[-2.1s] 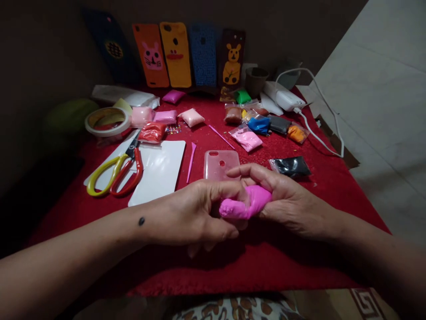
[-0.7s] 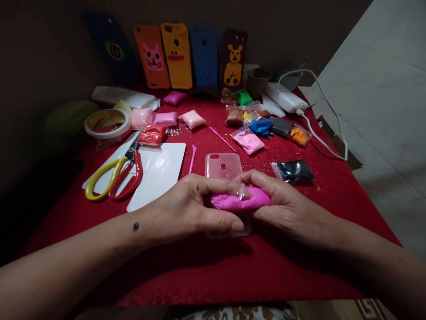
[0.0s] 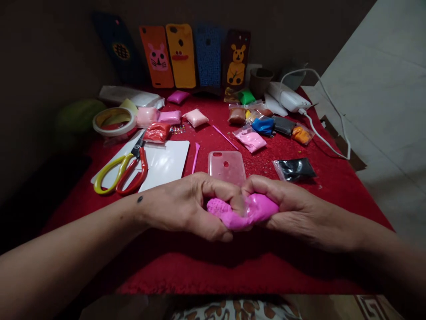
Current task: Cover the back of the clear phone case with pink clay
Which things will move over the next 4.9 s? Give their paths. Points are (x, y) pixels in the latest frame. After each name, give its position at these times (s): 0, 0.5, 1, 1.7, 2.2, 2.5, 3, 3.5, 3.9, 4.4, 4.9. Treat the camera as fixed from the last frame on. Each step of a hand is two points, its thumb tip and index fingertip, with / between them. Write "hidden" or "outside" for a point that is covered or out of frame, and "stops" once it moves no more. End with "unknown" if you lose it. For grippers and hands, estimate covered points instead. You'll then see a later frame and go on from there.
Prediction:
plastic bag of bright pink clay: (258, 208) (261, 196) (251, 202) (253, 206) (259, 196) (255, 200) (259, 205) (257, 195) (255, 205) (264, 180) (274, 166)
lump of pink clay: (223, 212) (229, 198) (228, 211) (229, 204) (227, 195) (227, 198) (227, 204) (227, 194) (226, 205) (210, 187) (222, 190)
left hand: (235, 250)/(234, 229) (237, 218)/(251, 189) (242, 229)/(233, 226) (250, 233)/(251, 229) (248, 225)/(252, 205) (253, 222)/(253, 223) (239, 239)/(237, 222) (246, 212)/(240, 213) (249, 231)/(238, 229) (221, 212)/(215, 202) (230, 179)/(228, 191)
right hand: (251, 218)/(252, 217) (256, 215)/(245, 206) (244, 197)/(247, 212) (248, 187)/(253, 207) (258, 183)/(257, 199) (250, 182)/(255, 201) (257, 190)/(257, 206) (256, 178)/(256, 195) (255, 190)/(252, 201) (269, 169)/(265, 180) (281, 154)/(279, 168)

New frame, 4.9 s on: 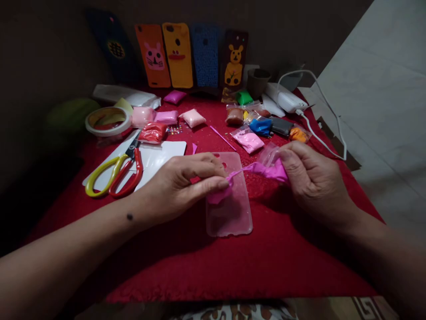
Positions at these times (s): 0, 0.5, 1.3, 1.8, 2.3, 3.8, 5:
plastic bag of bright pink clay: (272, 166) (269, 169) (261, 188) (261, 201) (259, 199) (261, 191) (259, 191)
lump of pink clay: (219, 191) (229, 193) hidden hidden hidden hidden hidden
left hand: (227, 181)/(225, 193) (230, 178)/(226, 188) (257, 209)/(259, 192) (260, 226)/(246, 225) (247, 216)/(234, 216) (257, 216)/(254, 196) (241, 197)/(232, 194)
right hand: (279, 154)/(277, 169) (276, 155)/(275, 172) (261, 169)/(264, 189) (256, 179)/(261, 199) (260, 179)/(269, 201) (259, 170)/(262, 192) (260, 171)/(262, 191)

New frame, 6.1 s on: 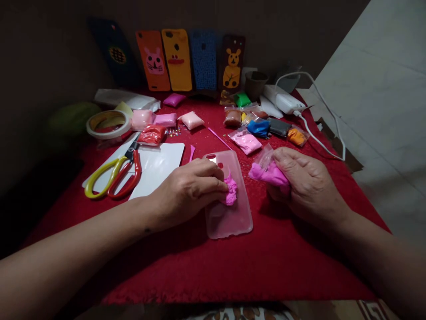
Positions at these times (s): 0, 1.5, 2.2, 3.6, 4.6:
plastic bag of bright pink clay: (269, 171) (255, 197) (250, 202) (256, 183) (246, 196)
left hand: (229, 193)/(229, 196) (254, 215)/(244, 225) (259, 214)/(229, 209) (216, 201)/(217, 203) (238, 204)/(247, 188)
right hand: (269, 153)/(278, 176) (242, 198)/(249, 199) (243, 190)/(246, 197) (253, 167)/(246, 165) (245, 183)/(242, 185)

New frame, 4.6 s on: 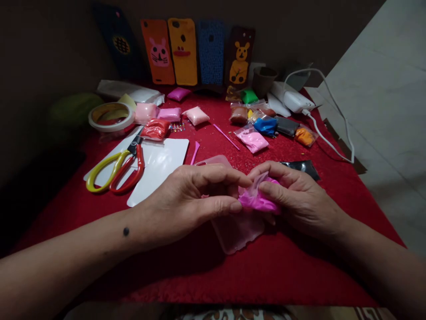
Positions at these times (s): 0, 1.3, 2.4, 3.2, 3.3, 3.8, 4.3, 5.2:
plastic bag of bright pink clay: (260, 196) (281, 168) (285, 158) stops
lump of pink clay: hidden (230, 197) (240, 206) (231, 206) (232, 206) (255, 237) (232, 208) (232, 199)
clear phone case: (229, 204) (229, 204) (237, 213) (227, 211) (227, 212) hidden (226, 211) (229, 205)
left hand: (247, 204)/(255, 188) (222, 156)/(217, 173) (214, 179)/(212, 178) (229, 163)/(216, 169) (231, 162)/(214, 174) unknown
right hand: (254, 183)/(250, 185) (277, 152)/(277, 160) (240, 214)/(228, 196) (239, 220)/(230, 183) (241, 221)/(230, 186) (277, 246)/(255, 254) (243, 215)/(223, 187) (230, 208)/(225, 194)

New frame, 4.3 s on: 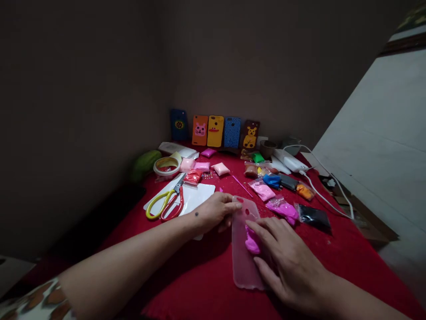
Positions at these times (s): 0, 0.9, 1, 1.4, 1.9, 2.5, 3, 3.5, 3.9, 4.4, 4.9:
lump of pink clay: (252, 241) (251, 236) (251, 240) (251, 236) (266, 214) (266, 221) (265, 216) (254, 218) (261, 219) (256, 223) (257, 229)
left hand: (246, 203)/(241, 210) (245, 238)/(246, 207) (247, 247)/(249, 207) (240, 256)/(255, 208) (247, 253)/(255, 205) (264, 234)/(264, 231) (253, 207)/(251, 204) (260, 227)/(257, 220) (261, 238)/(256, 207) (254, 232)/(254, 233) (253, 233)/(251, 228)
right hand: (260, 251)/(245, 223) (249, 244)/(244, 232) (249, 244)/(243, 233) (250, 236)/(245, 235) (268, 212)/(259, 213) (260, 233)/(253, 213) (260, 229)/(261, 199) (257, 233)/(249, 207) (258, 222)/(255, 217) (258, 223)/(252, 217) (254, 225)/(249, 225)

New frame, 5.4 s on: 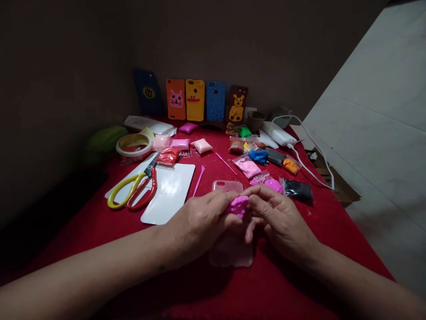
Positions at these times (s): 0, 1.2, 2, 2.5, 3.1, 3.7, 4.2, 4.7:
lump of pink clay: (239, 206) (246, 209) (245, 217) (239, 211) (245, 207) (248, 210) (246, 208) (253, 206)
left hand: (237, 216)/(239, 204) (245, 206)/(242, 188) (235, 213)/(235, 226) (243, 223)/(242, 195) (232, 206)/(235, 200) (234, 209)/(243, 202) (239, 208)/(241, 207) (233, 188)/(233, 199)
right hand: (245, 198)/(241, 201) (238, 207)/(231, 201) (246, 200)/(228, 202) (240, 202)/(226, 193) (240, 213)/(231, 190) (241, 204)/(231, 196) (238, 223)/(228, 187) (246, 205)/(234, 190)

